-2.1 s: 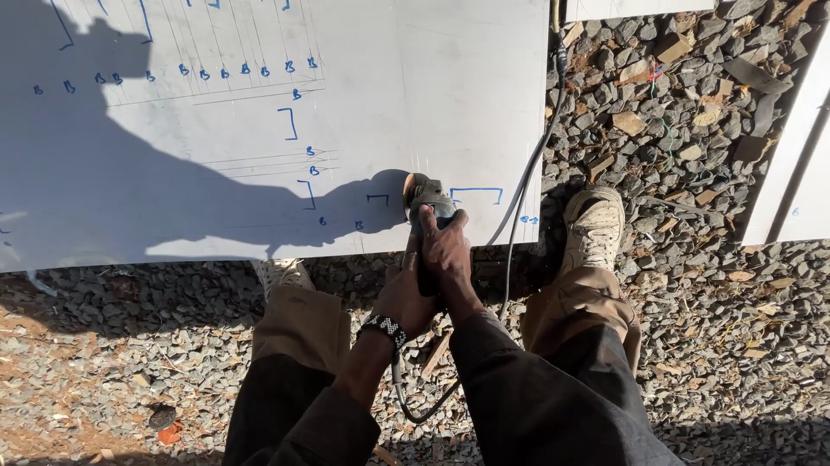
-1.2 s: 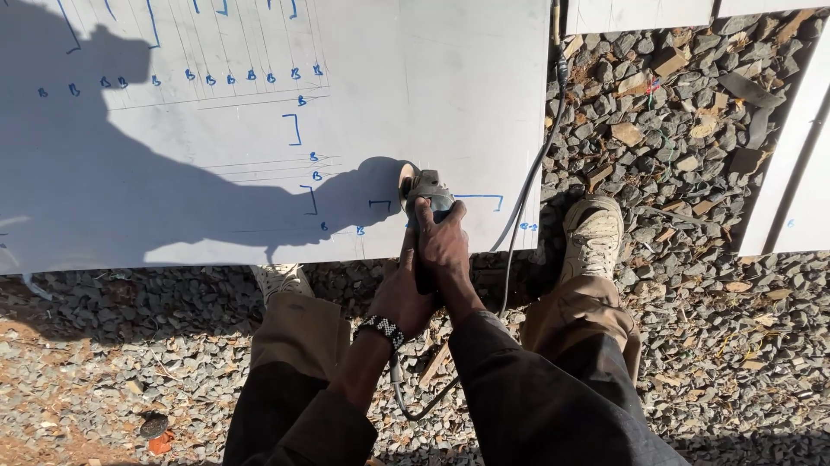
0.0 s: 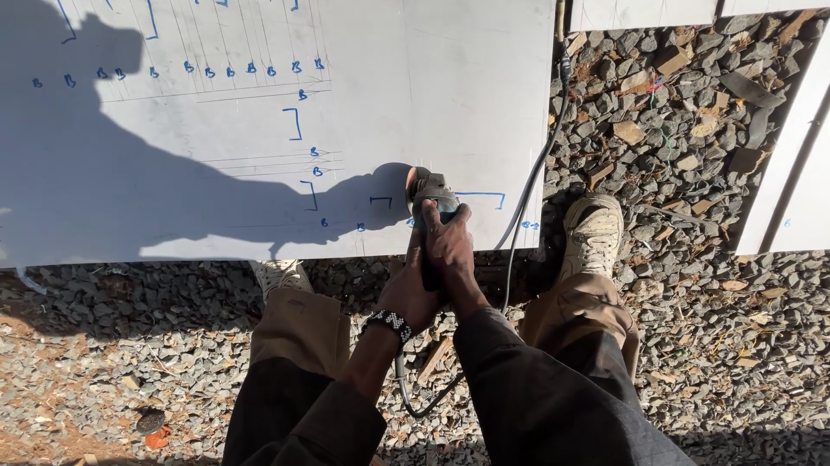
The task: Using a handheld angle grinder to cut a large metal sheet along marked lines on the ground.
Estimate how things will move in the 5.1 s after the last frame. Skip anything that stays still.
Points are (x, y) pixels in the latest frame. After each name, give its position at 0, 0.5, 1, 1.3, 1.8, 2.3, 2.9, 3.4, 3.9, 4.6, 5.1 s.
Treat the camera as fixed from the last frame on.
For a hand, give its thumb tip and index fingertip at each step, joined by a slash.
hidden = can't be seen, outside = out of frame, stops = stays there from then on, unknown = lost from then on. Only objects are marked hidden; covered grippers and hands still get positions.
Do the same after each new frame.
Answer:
corded angle grinder: (432, 202) (432, 195) (433, 191) (434, 190) (430, 181) (430, 178) (430, 178) (432, 177) (430, 168) stops
left hand: (455, 286)/(425, 233) (457, 277)/(426, 231) (458, 273)/(428, 230) (457, 272)/(429, 229) (456, 265)/(428, 219) (451, 270)/(426, 218) (451, 270)/(427, 228) (448, 265)/(426, 233) (447, 262)/(426, 224) (447, 259)/(425, 213) (451, 255)/(421, 219)
right hand: (427, 195)/(457, 206) (428, 196)/(455, 205) (429, 191)/(457, 201) (427, 190)/(454, 202) (426, 186)/(455, 195) (423, 176)/(453, 186) (424, 176)/(455, 187) (425, 176)/(454, 186) (422, 167)/(451, 178) stops

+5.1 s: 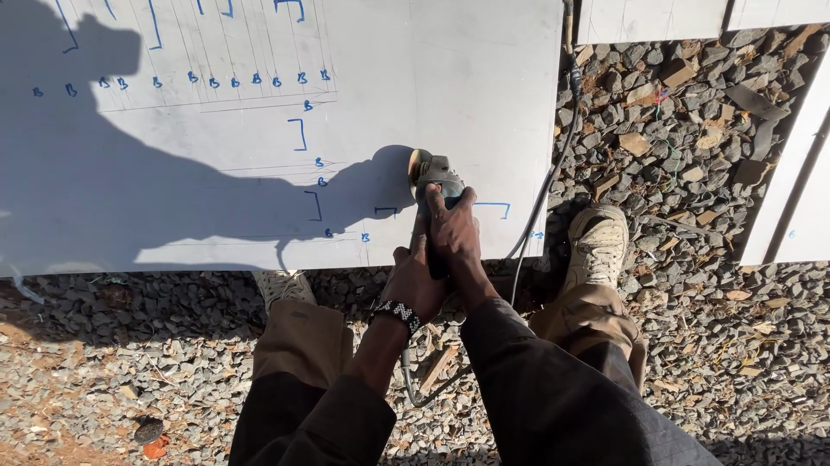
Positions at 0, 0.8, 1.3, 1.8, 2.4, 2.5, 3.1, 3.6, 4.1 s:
corded angle grinder: (438, 184) (437, 182) (436, 178) (435, 177) (432, 162) (431, 160) (431, 156) (435, 170) (439, 176)
left hand: (461, 273)/(429, 235) (456, 272)/(429, 230) (453, 268)/(428, 226) (444, 281)/(425, 227) (444, 266)/(425, 218) (444, 266)/(426, 223) (454, 260)/(424, 212) (452, 266)/(413, 205) (463, 268)/(430, 226)
right hand: (430, 183)/(458, 193) (431, 179)/(459, 189) (429, 175)/(459, 185) (429, 175)/(454, 185) (423, 161)/(455, 172) (423, 159)/(455, 170) (421, 157)/(458, 166) (426, 168)/(457, 182) (427, 157)/(456, 173)

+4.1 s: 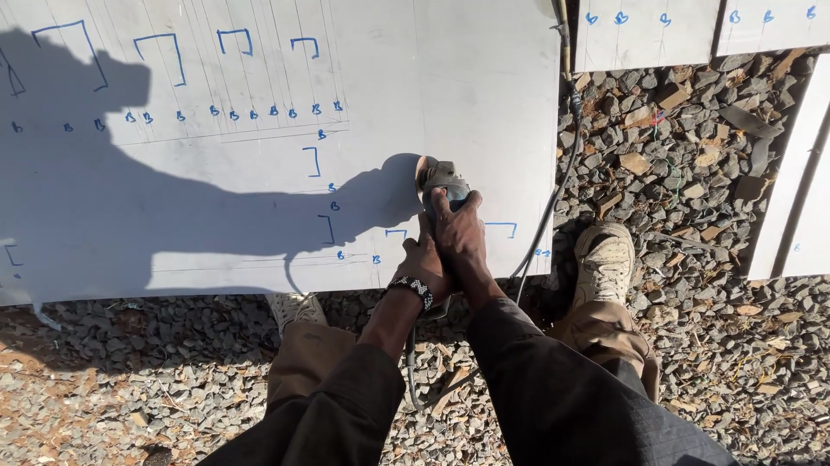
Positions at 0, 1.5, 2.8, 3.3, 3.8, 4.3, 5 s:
corded angle grinder: (442, 189) (434, 158) (408, 199) (423, 175) (441, 147) (444, 143) (444, 139)
left hand: (469, 277)/(435, 236) (449, 265)/(421, 203) (430, 293)/(392, 228) (448, 263)/(410, 206) (473, 236)/(426, 177) (474, 233)/(430, 173) (477, 224)/(430, 165)
right hand: (431, 170)/(458, 185) (422, 157)/(454, 169) (427, 201)/(461, 203) (420, 166)/(458, 185) (430, 160)/(465, 170) (434, 147)/(466, 166) (431, 150)/(462, 161)

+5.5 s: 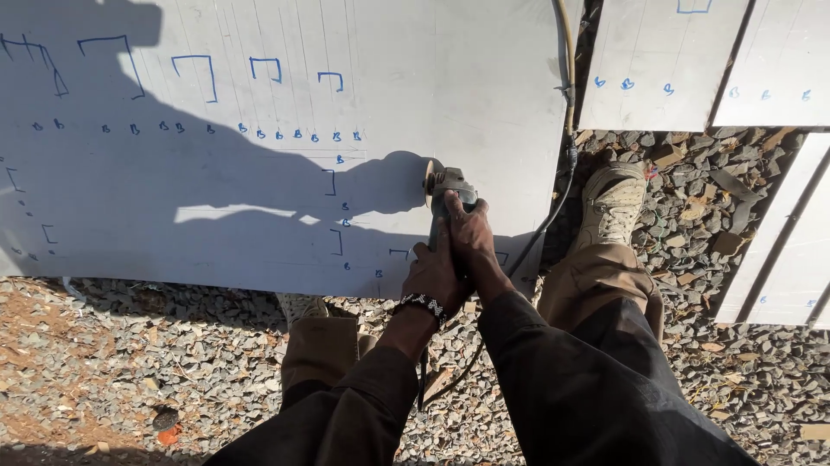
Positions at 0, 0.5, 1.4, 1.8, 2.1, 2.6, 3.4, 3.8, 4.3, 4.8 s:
corded angle grinder: (451, 193) (444, 192) (451, 190) (452, 189) (454, 192) (452, 191) (456, 184) (456, 178) (492, 171) (494, 194)
left hand: (475, 279)/(438, 220) (455, 277)/(427, 218) (465, 272)/(435, 213) (467, 274)/(438, 213) (469, 275)/(439, 215) (465, 277)/(438, 217) (470, 269)/(442, 209) (473, 264)/(442, 202) (551, 251)/(488, 188) (552, 263)/(490, 213)
right hand: (447, 226)/(462, 206) (452, 227)/(466, 214) (439, 197)/(467, 203) (444, 188)/(467, 206) (438, 208)/(467, 207) (438, 201)/(468, 204) (440, 194)/(471, 198) (444, 178)/(470, 192) (474, 164)/(503, 184) (476, 187)/(501, 203)

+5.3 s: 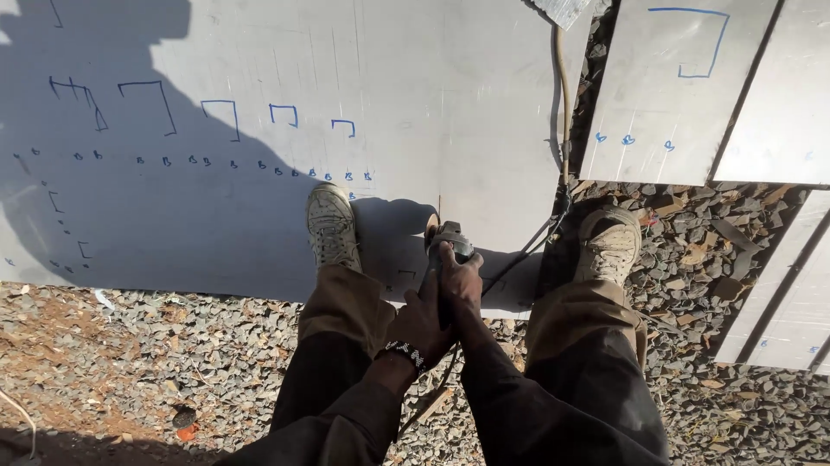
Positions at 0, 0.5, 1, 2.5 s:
corded angle grinder: (447, 247) (452, 224) (451, 223) (452, 216)
left hand: (456, 325)/(432, 272) (457, 305)/(438, 259) (455, 307)/(437, 261) (456, 297)/(439, 255)
right hand: (439, 280)/(448, 257) (441, 230)/(466, 237) (442, 253)/(458, 233) (441, 245)/(453, 227)

